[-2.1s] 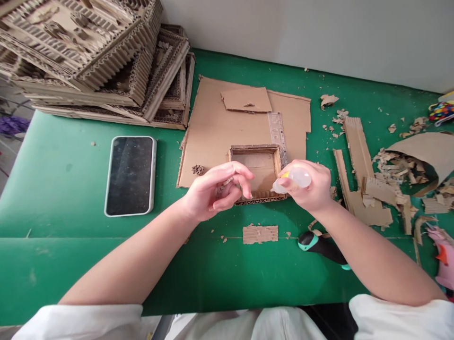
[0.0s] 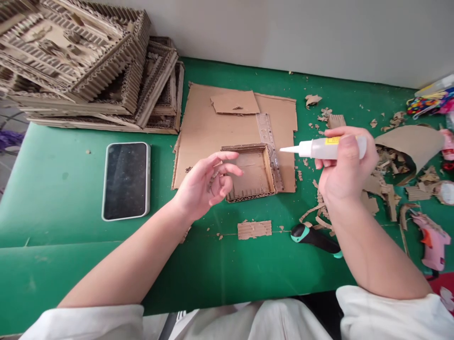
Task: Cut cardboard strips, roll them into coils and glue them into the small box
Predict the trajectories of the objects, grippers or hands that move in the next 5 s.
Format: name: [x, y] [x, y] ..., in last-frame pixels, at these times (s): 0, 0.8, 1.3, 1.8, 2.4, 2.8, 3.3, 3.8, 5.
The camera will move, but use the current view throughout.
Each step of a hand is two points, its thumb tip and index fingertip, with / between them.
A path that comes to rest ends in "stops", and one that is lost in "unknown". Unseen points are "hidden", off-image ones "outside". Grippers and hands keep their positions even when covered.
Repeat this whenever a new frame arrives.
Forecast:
narrow corrugated cardboard strip: [212, 181] hidden hidden hidden [283, 199] [283, 189] [268, 174] [261, 181] [261, 183]
left hand: [219, 155]/[236, 156] [253, 184]/[249, 131] [259, 191]/[277, 144] [267, 203]/[314, 177] [270, 199]/[279, 191] [273, 195]/[283, 190] [253, 176]/[255, 167] [247, 199]/[247, 201] [264, 211]/[260, 196]
right hand: [346, 133]/[332, 137] [312, 159]/[325, 147] [333, 200]/[334, 185] [282, 206]/[273, 208] [290, 204]/[290, 206] [290, 193]/[285, 177] [288, 175]/[285, 177] [269, 175]/[275, 184] [265, 171]/[264, 179]

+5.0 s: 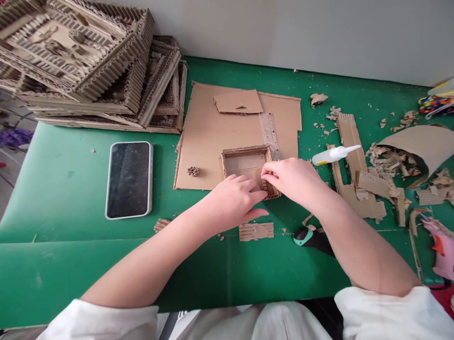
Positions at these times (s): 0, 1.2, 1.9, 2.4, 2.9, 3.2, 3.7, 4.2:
left hand: [266, 213]/[262, 197] [266, 212]/[262, 196] [256, 187]/[266, 182] [255, 188]/[265, 186] [254, 188]/[265, 185] [246, 182]/[261, 178] [253, 190]/[266, 188] [255, 186]/[265, 183]
right hand: [268, 172]/[266, 180] [267, 168]/[268, 171] [276, 187]/[272, 194] [276, 189]/[271, 196] [276, 188]/[270, 196] [283, 184]/[273, 189] [282, 183]/[273, 189] [278, 189]/[271, 197]

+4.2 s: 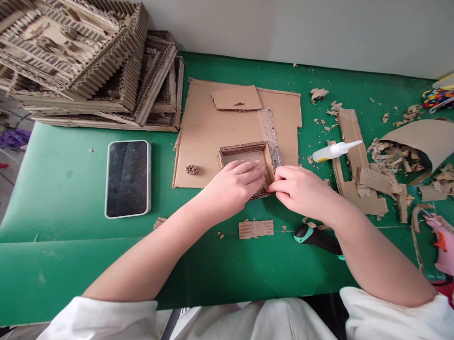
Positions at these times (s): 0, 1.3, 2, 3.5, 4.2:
left hand: [254, 184]/[264, 181] [254, 185]/[266, 182] [249, 180]/[264, 171] [241, 172]/[251, 170] [241, 178]/[254, 173]
right hand: [277, 187]/[271, 195] [275, 186]/[268, 192] [277, 178]/[268, 182] [271, 172]/[262, 174] [272, 172]/[261, 171]

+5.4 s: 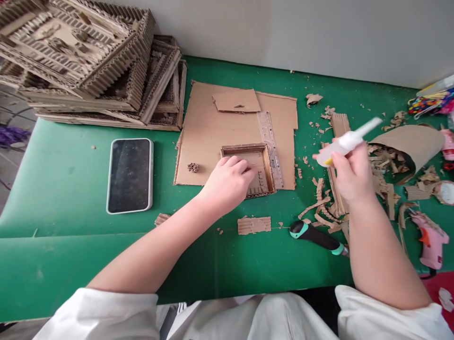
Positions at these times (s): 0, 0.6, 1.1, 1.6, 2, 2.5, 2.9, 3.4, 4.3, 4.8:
small glue bottle with yellow label: [344, 144] [284, 161] [276, 164] [275, 163] [293, 151] [324, 145] [328, 149] [320, 161] [303, 191] [323, 170]
right hand: [328, 152]/[329, 138] [271, 161]/[283, 158] [264, 165]/[276, 163] [262, 163]/[276, 162] [283, 146]/[292, 150] [321, 150]/[318, 144] [314, 160]/[327, 147] [308, 168]/[325, 149] [300, 193]/[301, 171] [323, 177]/[356, 149]

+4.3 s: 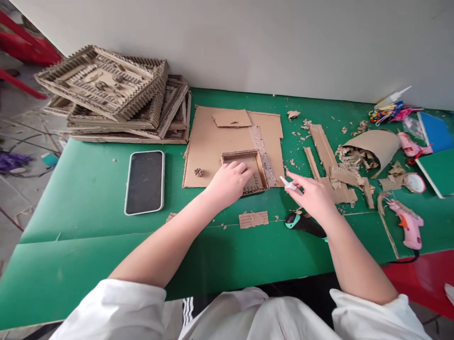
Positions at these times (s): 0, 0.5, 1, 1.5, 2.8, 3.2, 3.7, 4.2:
small glue bottle with yellow label: [292, 187] [306, 168] stops
right hand: [290, 187]/[289, 170] [306, 172]/[326, 148] [268, 175]/[258, 171] [268, 173]/[256, 169] [266, 169]/[254, 168] [268, 181]/[259, 186] [267, 180]/[258, 183] [267, 177]/[257, 178]

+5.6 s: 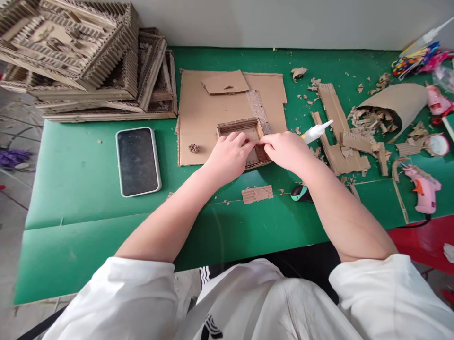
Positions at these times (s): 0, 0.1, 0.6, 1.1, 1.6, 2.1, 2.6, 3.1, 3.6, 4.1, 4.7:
small glue bottle with yellow label: [314, 133] [314, 133] [314, 133] [314, 133] [314, 133] [314, 133] [314, 133] [314, 133] [323, 123] [285, 119] [266, 122]
small rolled cardboard coil: [194, 148] [194, 148] [194, 148] [194, 148] [194, 148] [194, 148] [194, 148] [193, 148] [250, 135] [239, 129] [242, 127]
left hand: [244, 153]/[255, 144] [244, 153]/[255, 145] [248, 152]/[252, 150] [253, 139]/[250, 145] [251, 141]/[253, 142] [248, 135]/[247, 134] [223, 202]/[223, 198] [201, 150]/[195, 144] [246, 141]/[254, 128] [245, 131]/[245, 123] [244, 131]/[244, 123]
right hand: [269, 143]/[260, 147] [269, 143]/[260, 147] [269, 150]/[262, 156] [266, 151]/[261, 157] [268, 154]/[263, 160] [271, 154]/[264, 154] [322, 157]/[322, 158] [322, 148]/[332, 131] [308, 137]/[308, 124] [275, 113]/[280, 118] [253, 121]/[266, 126]

